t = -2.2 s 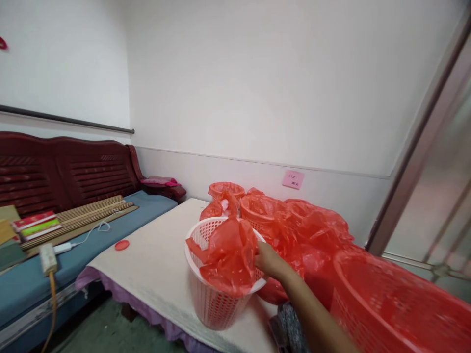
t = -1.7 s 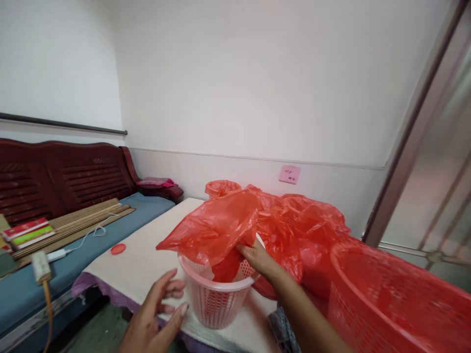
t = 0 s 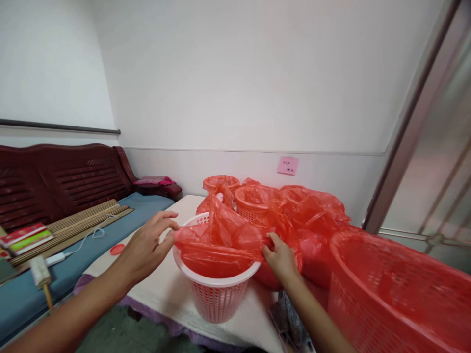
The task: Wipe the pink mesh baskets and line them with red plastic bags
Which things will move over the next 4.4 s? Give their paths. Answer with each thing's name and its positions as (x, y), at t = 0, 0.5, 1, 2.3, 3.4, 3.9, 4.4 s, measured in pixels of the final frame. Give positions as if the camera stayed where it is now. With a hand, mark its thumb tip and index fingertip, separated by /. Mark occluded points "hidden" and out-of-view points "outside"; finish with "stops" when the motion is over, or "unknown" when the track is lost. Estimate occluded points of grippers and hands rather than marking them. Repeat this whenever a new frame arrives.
pale pink mesh basket: (218, 280) (218, 280) (218, 280) (219, 285) (220, 279) (207, 285) (206, 286)
red plastic liner bag: (219, 243) (228, 246) (218, 240) (207, 253) (206, 284) (216, 284) (215, 279)
left hand: (174, 234)/(181, 233) (212, 239)/(212, 225) (181, 213)/(176, 217) (205, 303)/(201, 314) (222, 276)/(221, 266) unknown
right hand: (266, 244)/(262, 237) (267, 258)/(257, 250) (270, 260)/(256, 245) (266, 250)/(272, 255) (256, 267)/(258, 252) (252, 279)/(254, 261) (257, 277)/(257, 262)

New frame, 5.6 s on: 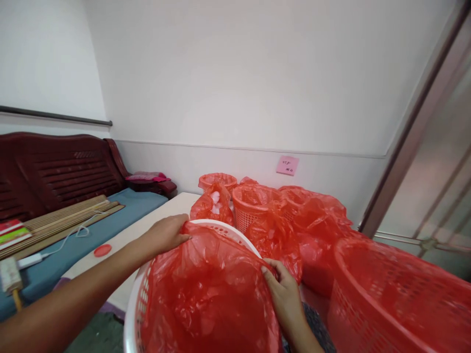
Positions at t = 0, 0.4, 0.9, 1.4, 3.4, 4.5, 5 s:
pale pink mesh basket: (200, 294) (203, 291) (205, 287) (213, 284) (222, 282) (218, 288) (215, 279)
red plastic liner bag: (208, 292) (209, 288) (211, 278) (218, 276) (226, 268) (217, 262) (218, 252)
left hand: (190, 233)/(187, 228) (185, 229)/(181, 231) (190, 219)/(187, 222) (193, 209)/(189, 216) (167, 220)/(168, 230) unknown
right hand: (262, 263)/(260, 262) (256, 242)/(254, 246) (245, 232)/(246, 235) (247, 222)/(252, 231) (258, 241)/(258, 243) stops

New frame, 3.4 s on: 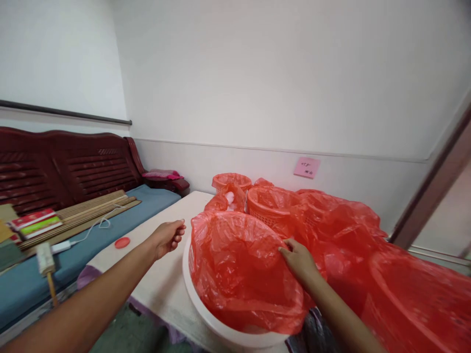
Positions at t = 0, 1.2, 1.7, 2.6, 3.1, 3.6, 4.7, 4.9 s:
pale pink mesh basket: (241, 286) (237, 292) (234, 283) (231, 288) (231, 288) (231, 288) (231, 279) (232, 283)
red plastic liner bag: (244, 273) (235, 265) (236, 255) (233, 253) (231, 256) stops
right hand: (280, 246)/(279, 248) (278, 247)/(279, 252) (278, 244)/(281, 251) (279, 295)/(279, 279) (275, 304)/(268, 305) (275, 318)/(267, 317) (268, 316)/(254, 313) (286, 306)/(274, 295)

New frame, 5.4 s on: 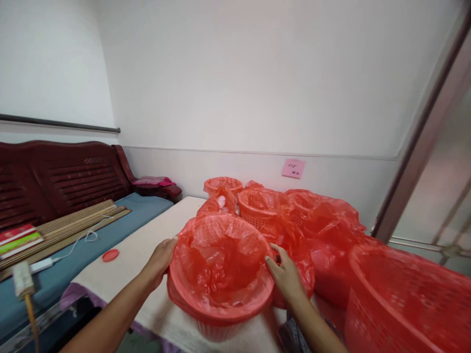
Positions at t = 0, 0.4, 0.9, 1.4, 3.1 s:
pale pink mesh basket: (221, 277) (223, 289) (218, 293) (213, 282) (212, 253)
red plastic liner bag: (221, 267) (223, 282) (218, 288) (214, 277) (213, 231)
left hand: (187, 241)/(187, 250) (165, 238)/(169, 252) (181, 233)/(176, 243) (168, 261)/(175, 274) (199, 299)/(169, 263)
right hand: (267, 256)/(266, 246) (269, 259)/(265, 264) (263, 260)/(262, 267) (253, 251)/(255, 254) (276, 300)/(298, 264)

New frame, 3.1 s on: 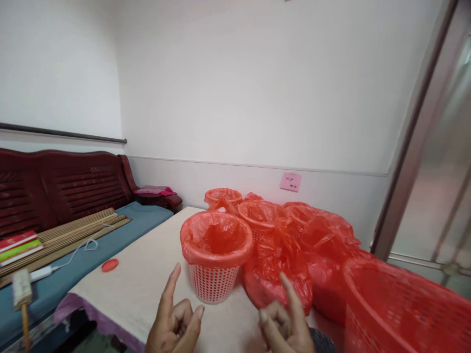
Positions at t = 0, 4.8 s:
pale pink mesh basket: (215, 260) (211, 295)
red plastic liner bag: (216, 239) (211, 271)
right hand: (273, 304)/(293, 272) (259, 273)/(257, 277)

